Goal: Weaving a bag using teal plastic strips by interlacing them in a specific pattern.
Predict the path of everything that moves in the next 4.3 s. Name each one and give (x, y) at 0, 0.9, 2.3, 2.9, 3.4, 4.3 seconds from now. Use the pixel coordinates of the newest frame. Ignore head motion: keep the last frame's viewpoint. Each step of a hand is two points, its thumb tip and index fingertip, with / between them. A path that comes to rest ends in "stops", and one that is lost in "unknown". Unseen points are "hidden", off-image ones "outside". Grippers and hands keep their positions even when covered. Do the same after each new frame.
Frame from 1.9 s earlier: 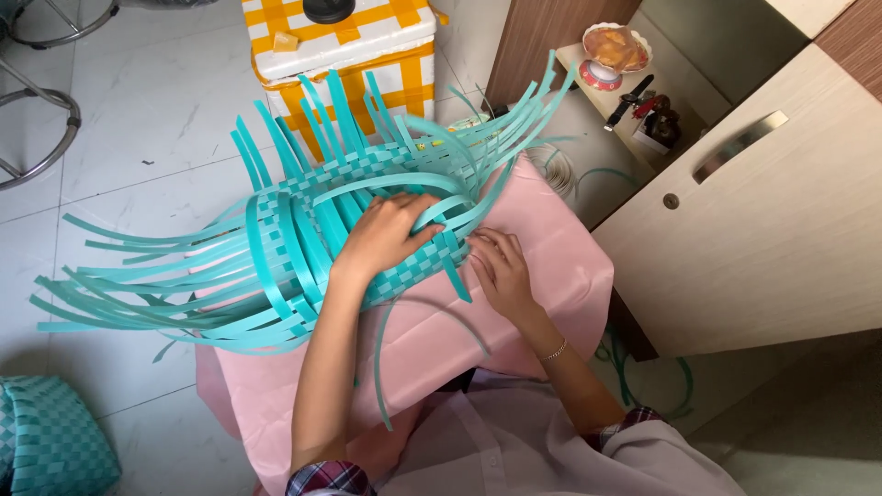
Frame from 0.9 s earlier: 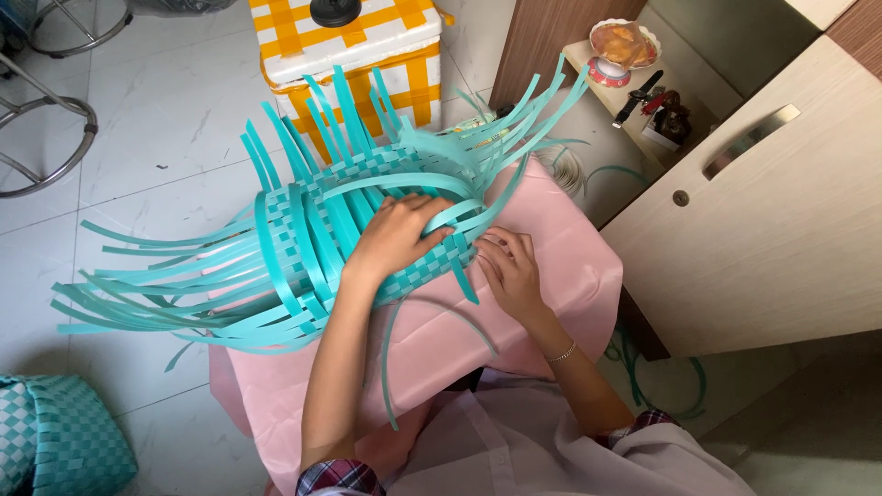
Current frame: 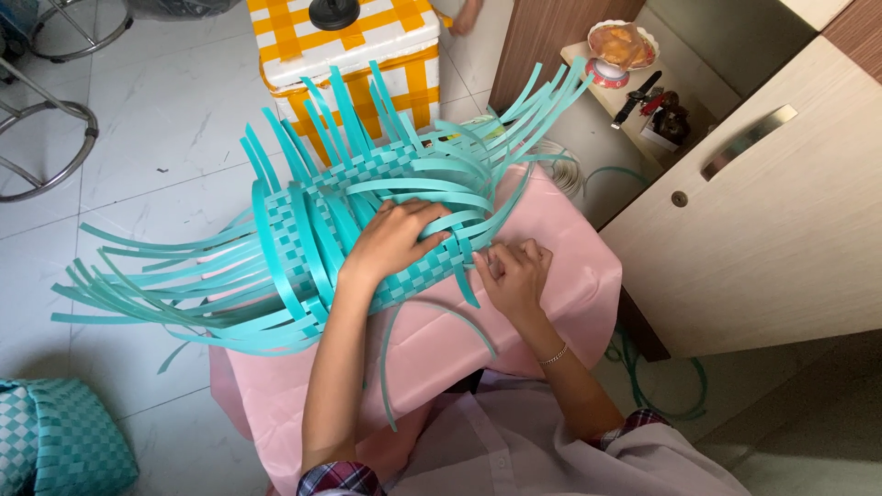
left hand: (444, 236)/(447, 218) (435, 228)/(435, 219) (429, 225)/(431, 215) (432, 224)/(434, 213) (438, 230)/(442, 217) (432, 222)/(433, 209)
right hand: (475, 255)/(492, 268) (493, 308)/(509, 288) (539, 276)/(553, 260) (483, 275)/(474, 240) (479, 271)/(500, 274) (568, 263)/(598, 234)

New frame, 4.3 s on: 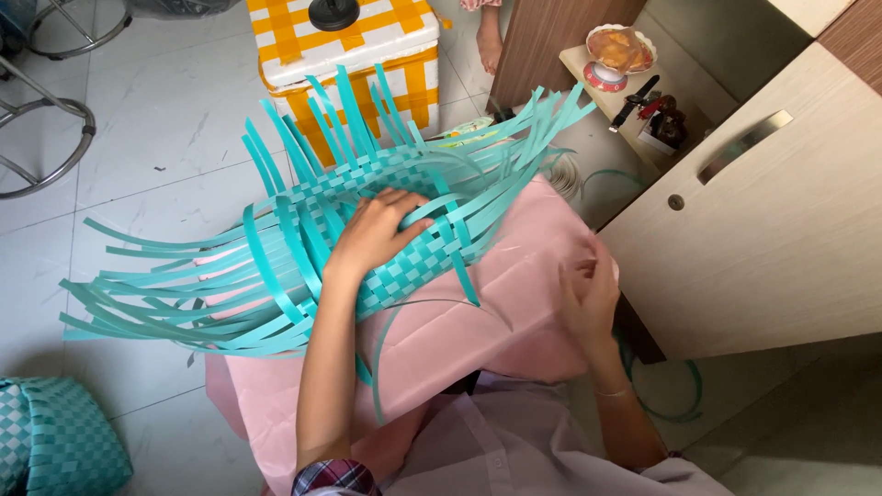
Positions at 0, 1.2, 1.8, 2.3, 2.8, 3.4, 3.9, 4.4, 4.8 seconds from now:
teal woven bag panel with loose strip ends: (361, 230) (341, 230) (352, 230) (364, 232) (357, 240) (362, 237) (358, 232) stops
left hand: (429, 222)/(430, 209) (345, 186)/(334, 180) (375, 203)/(369, 192) (454, 257)/(458, 253) (417, 215)/(416, 198) (375, 205)/(384, 195) (444, 394)/(487, 392) unknown
right hand: (564, 264)/(594, 236) (524, 186)/(537, 191) (535, 237)/(574, 206) (509, 281)/(507, 279) (468, 238)/(469, 211) (484, 196)/(471, 180) (525, 177)/(530, 174) (524, 213)/(523, 211) (423, 303)/(430, 285)

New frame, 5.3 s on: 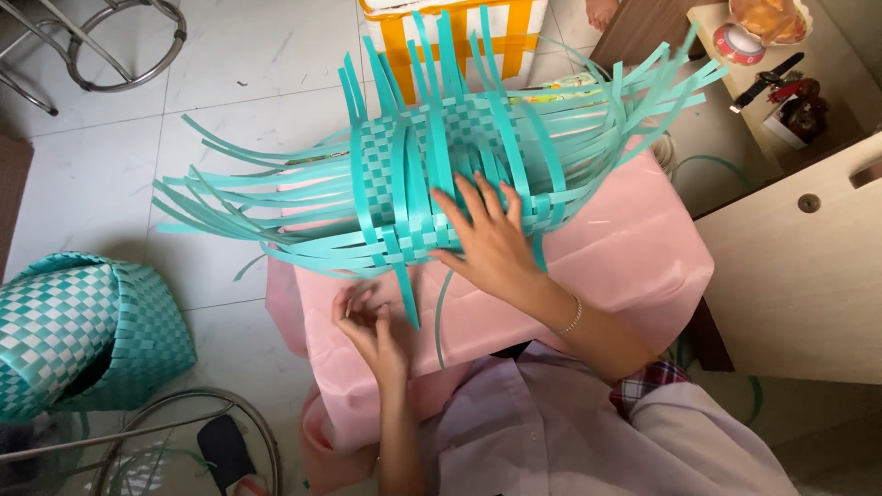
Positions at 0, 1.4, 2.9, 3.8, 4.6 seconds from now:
teal woven bag panel with loose strip ends: (448, 179) (462, 203) (467, 194) (479, 198) (508, 149)
left hand: (382, 307)/(340, 291) (415, 357)/(445, 350) (460, 306)/(438, 273) (438, 279)/(378, 246) (459, 222)/(431, 191)
right hand: (434, 247)/(436, 187) (592, 249)/(604, 231) (560, 271)/(545, 264) (552, 248)/(554, 239) (595, 176)/(590, 181)

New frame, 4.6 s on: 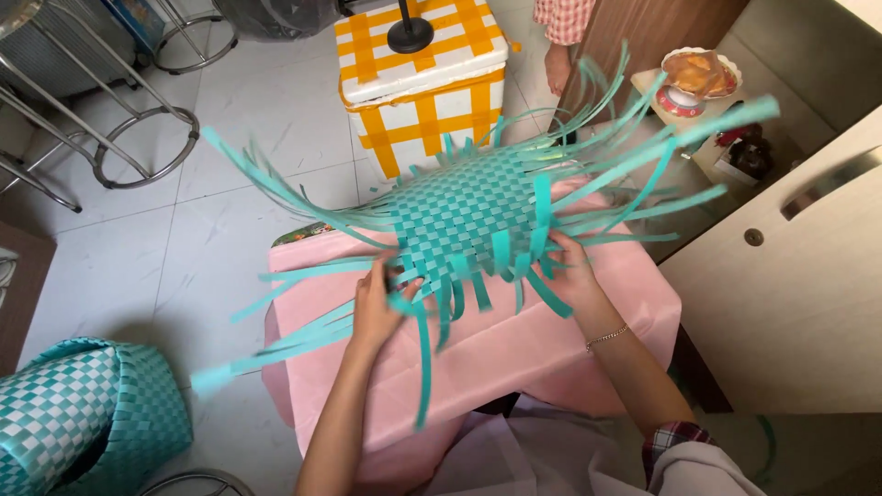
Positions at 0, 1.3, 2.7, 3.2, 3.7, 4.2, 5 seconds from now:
teal woven bag panel with loose strip ends: (466, 214) (466, 233) (463, 230) (460, 234) stops
left hand: (420, 282)/(394, 257) (367, 288)/(352, 311) (448, 346)/(456, 312) (412, 319)/(400, 315) (413, 332)/(398, 319) (414, 331)/(406, 307) (408, 356)/(431, 305)
right hand: (545, 230)/(542, 235) (548, 268)/(539, 265) (495, 367)/(460, 305) (481, 342)/(459, 308) (480, 325)/(480, 277) (480, 325)/(481, 279) (547, 298)/(535, 283)

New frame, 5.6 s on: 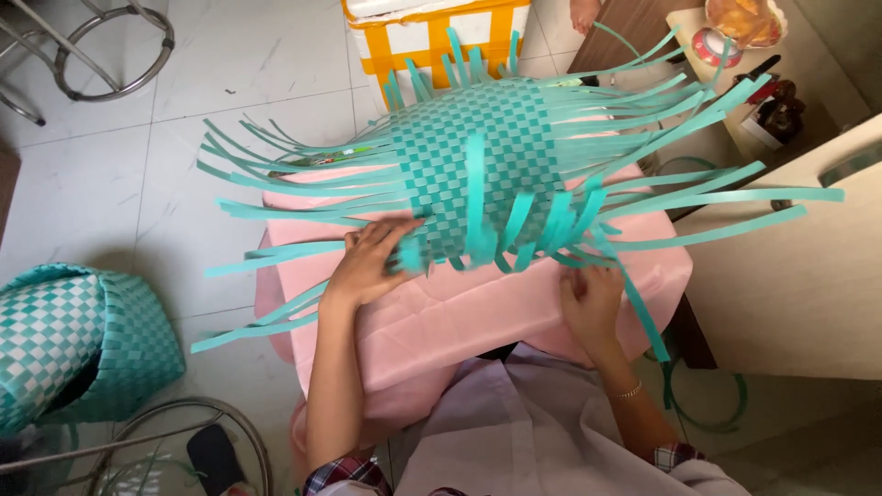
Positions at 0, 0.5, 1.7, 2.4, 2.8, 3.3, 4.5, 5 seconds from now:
teal woven bag panel with loose strip ends: (475, 168) (478, 156) (399, 124) (429, 127) (490, 149) (477, 157) (488, 142) (482, 139)
left hand: (423, 275)/(417, 231) (431, 255)/(442, 240) (335, 207)/(339, 206) (376, 221)/(369, 222) (356, 243)/(309, 226) (498, 272)/(496, 224) (547, 165)/(551, 143) (530, 178)/(543, 139)
right hand: (564, 279)/(569, 267) (575, 225)/(588, 206) (505, 75)/(506, 93) (509, 116)/(508, 101) (552, 185)/(561, 158) (574, 168)/(593, 128) (611, 128)/(568, 130) (589, 142)/(578, 169)

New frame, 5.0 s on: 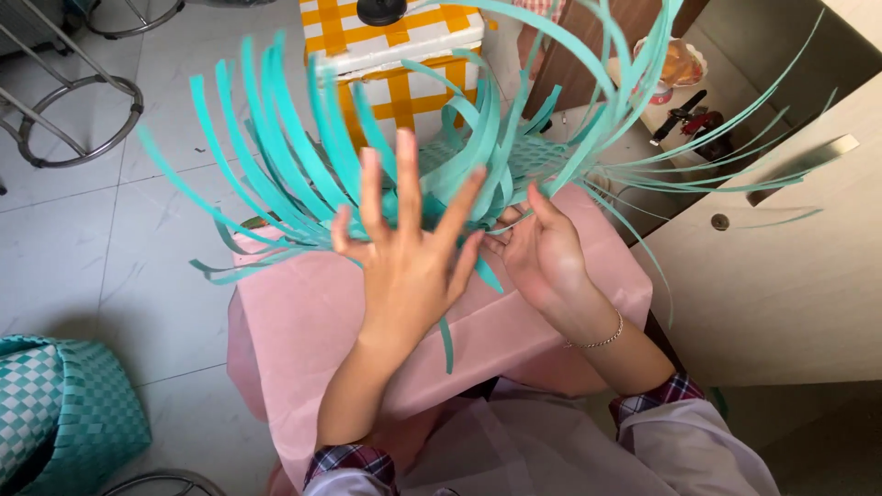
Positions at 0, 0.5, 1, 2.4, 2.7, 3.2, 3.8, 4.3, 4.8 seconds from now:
teal woven bag panel with loose strip ends: (434, 186) (414, 186) (405, 167) (414, 185) (413, 179) (397, 190) (404, 201) (405, 209) (408, 210)
left hand: (476, 220)/(482, 185) (478, 216)/(497, 209) (457, 187)/(470, 163) (420, 164)/(397, 127) (396, 157)/(396, 136) (448, 222)/(450, 178) (433, 220)/(441, 195) (460, 226)/(468, 204) (481, 271)/(479, 249)
right hand: (531, 183)/(524, 207) (514, 198)/(489, 198) (483, 206)/(498, 166) (511, 219)/(502, 209) (515, 196)/(505, 186) (437, 200)/(425, 191) (470, 219)/(462, 211) (483, 236)/(476, 224) (494, 249)/(496, 227)

